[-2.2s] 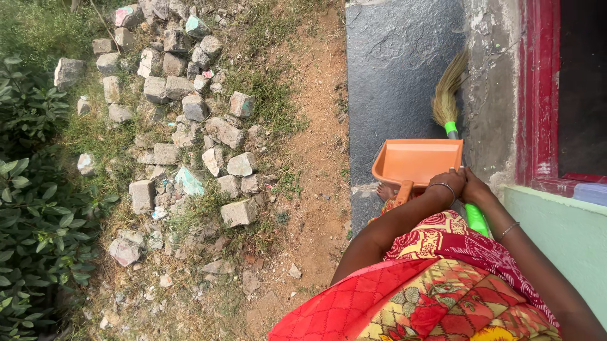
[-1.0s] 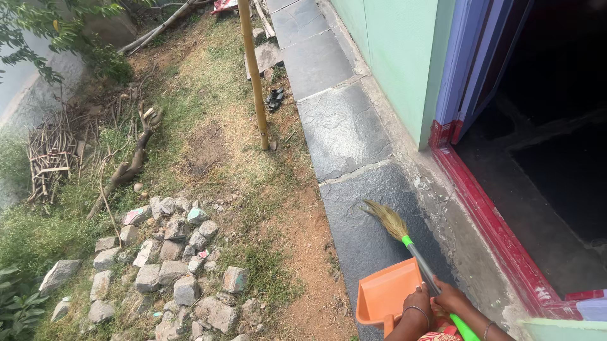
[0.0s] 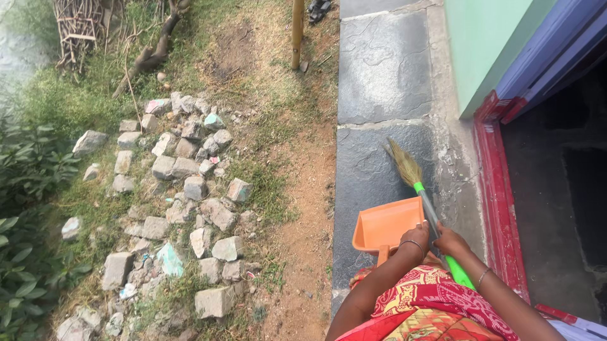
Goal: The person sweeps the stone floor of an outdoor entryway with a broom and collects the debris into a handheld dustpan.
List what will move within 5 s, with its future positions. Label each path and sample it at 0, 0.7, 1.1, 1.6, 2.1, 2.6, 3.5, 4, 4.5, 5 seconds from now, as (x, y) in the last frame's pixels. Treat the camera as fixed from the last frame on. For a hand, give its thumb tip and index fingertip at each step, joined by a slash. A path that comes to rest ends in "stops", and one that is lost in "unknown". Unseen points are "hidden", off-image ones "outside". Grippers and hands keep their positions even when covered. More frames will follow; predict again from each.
orange plastic dustpan: (388, 226) (373, 206) (368, 191) (356, 181) (357, 172) (363, 143) (388, 117) (371, 116) (380, 98) (372, 93)
grass broom with green and grey handle: (423, 196) (391, 170) (415, 161) (375, 148) (414, 137) (407, 121) (415, 97) (384, 88) (418, 67) (392, 68)
left hand: (423, 241)/(423, 222) (410, 212)/(406, 200) (399, 196)/(399, 185) (391, 182)/(387, 175) (384, 178)/(386, 168) (392, 149)/(394, 138) (421, 133)/(419, 112) (404, 125)/(402, 110) (408, 108)/(410, 92) (402, 98)/(402, 90)
right hand: (430, 242)/(434, 214) (411, 213)/(413, 194) (412, 199)/(423, 180) (390, 187)/(395, 170) (408, 175)/(424, 159) (408, 154)/(417, 137) (418, 128)/(420, 124) (399, 124)/(401, 114) (414, 103)/(425, 90) (401, 92)/(404, 86)

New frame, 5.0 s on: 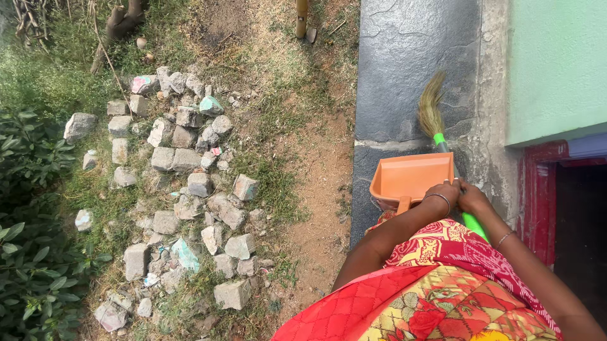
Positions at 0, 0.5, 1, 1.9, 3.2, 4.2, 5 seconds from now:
orange plastic dustpan: (412, 179) (405, 166) (403, 147) (416, 97) (393, 55) (410, 20) outside
grass broom with green and grey handle: (442, 147) (454, 124) (441, 111) (465, 55) (419, 11) outside outside
left hand: (453, 200)/(454, 184) (443, 186)/(445, 170) (449, 162)/(444, 148) (456, 108)/(458, 91) (433, 56)/(431, 48) (446, 24)/(450, 11) outside
right hand: (452, 190)/(455, 174) (452, 178)/(466, 159) (443, 152)/(443, 147) (468, 95)/(469, 89) (433, 47)/(436, 35) (468, 3)/outside outside

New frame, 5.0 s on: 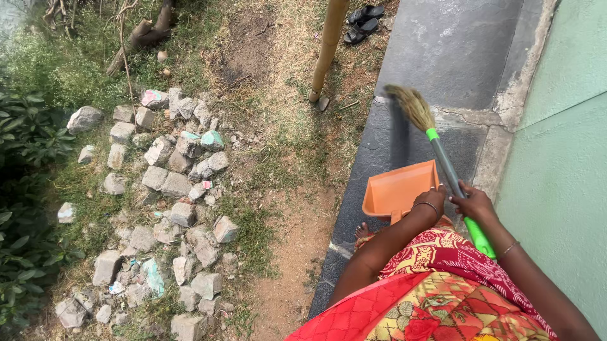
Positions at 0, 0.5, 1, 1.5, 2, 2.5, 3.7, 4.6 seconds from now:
orange plastic dustpan: (401, 190) (407, 192) (404, 191) (396, 185) (375, 181) (369, 198) (462, 256) (446, 288)
grass broom with green and grey handle: (438, 148) (470, 170) (435, 154) (426, 147) (387, 139) (388, 143) (425, 247) (383, 280)
left hand: (439, 204)/(439, 189) (446, 201)/(447, 188) (452, 217)/(443, 196) (444, 201)/(433, 189) (410, 167)/(405, 165) (385, 171)/(383, 172) (431, 227)/(427, 248) (417, 266)/(411, 283)
right hand: (448, 199)/(457, 181) (464, 203)/(469, 198) (447, 202)/(455, 182) (436, 180)/(437, 176) (403, 153)/(403, 150) (428, 141)/(421, 138) (439, 209)/(421, 222) (401, 238)/(380, 246)

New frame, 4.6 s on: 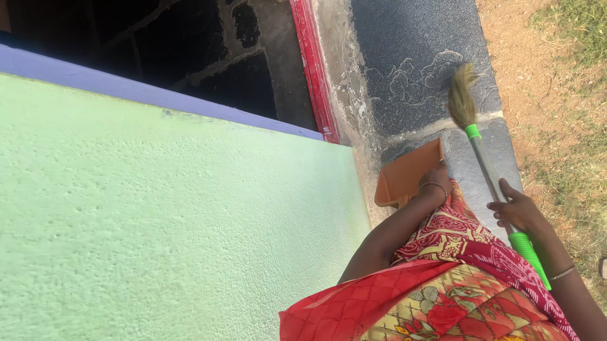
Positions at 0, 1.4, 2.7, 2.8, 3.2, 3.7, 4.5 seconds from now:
orange plastic dustpan: (409, 175) (402, 123) (430, 104) (432, 95) (417, 75) (413, 78) (377, 79)
grass broom with green and grey handle: (479, 149) (393, 89) (446, 60) (453, 50) (429, 37) (433, 34) (389, 48)
left hand: (447, 180)/(440, 160) (446, 133)/(438, 109) (483, 105)/(471, 88) (481, 97)/(474, 82) (464, 82)/(460, 67) (456, 80)/(450, 66) (417, 79)/(413, 70)
right hand: (491, 207)/(504, 182) (449, 149)/(441, 129) (481, 100)/(480, 86) (482, 94)/(485, 79) (464, 87)/(465, 75) (457, 74)/(465, 61) (426, 74)/(429, 67)

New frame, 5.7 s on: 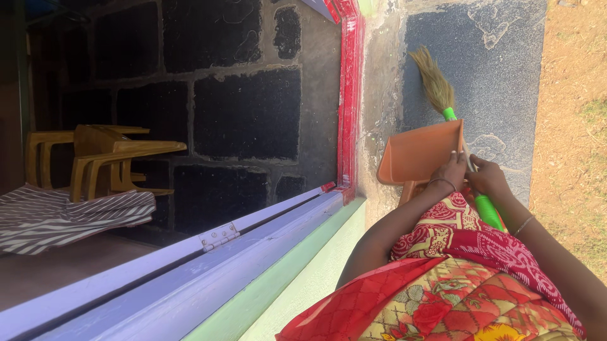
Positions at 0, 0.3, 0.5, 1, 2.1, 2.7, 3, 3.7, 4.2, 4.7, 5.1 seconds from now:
orange plastic dustpan: (421, 155) (416, 140) (427, 133) (444, 116) (487, 60) (424, 55) (435, 38) (430, 5) outside outside outside
grass broom with green and grey handle: (451, 116) (440, 98) (453, 89) (478, 65) (557, 19) (453, 8) outside outside outside outside outside
left hand: (466, 179)/(461, 150) (465, 151)/(457, 128) (478, 145)/(467, 119) (496, 121)/(481, 96) (537, 75)/(536, 55) (470, 55)/(465, 40) (474, 41)/(471, 33) (478, 9)/outside outside outside outside
right hand: (465, 173)/(473, 156) (468, 151)/(468, 134) (480, 140)/(479, 123) (496, 117)/(501, 97) (540, 70)/(550, 62) (472, 55)/(481, 45) (476, 38)/(492, 29) (471, 7)/outside outside outside outside

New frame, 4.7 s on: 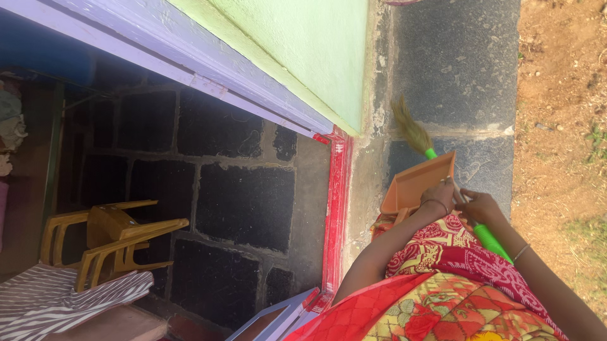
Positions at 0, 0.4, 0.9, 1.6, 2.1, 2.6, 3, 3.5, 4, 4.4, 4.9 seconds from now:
orange plastic dustpan: (416, 186) (413, 178) (400, 151) (392, 136) (382, 130) (410, 102) (422, 73) (407, 66) (422, 32) (399, 18) outside
grass broom with green and grey handle: (432, 155) (464, 153) (437, 121) (429, 117) (408, 96) (439, 67) (451, 32) (396, 47) outside outside outside
left hand: (456, 203)/(448, 182) (442, 192)/(442, 174) (435, 161)/(431, 143) (422, 147)/(422, 134) (422, 138)/(412, 123) (444, 100)/(445, 77) (449, 83)/(447, 63) (447, 75)/(435, 57) (452, 42)/(452, 25) (435, 21)/(428, 4) (440, 8)/outside
right hand: (455, 206)/(461, 190) (470, 192)/(481, 178) (447, 162)/(457, 148) (433, 146)/(444, 138) (423, 139)/(431, 129) (453, 97)/(460, 92) (463, 79)/(471, 69) (441, 83)/(438, 81) (458, 26)/(472, 17) (435, 20)/(442, 13) outside

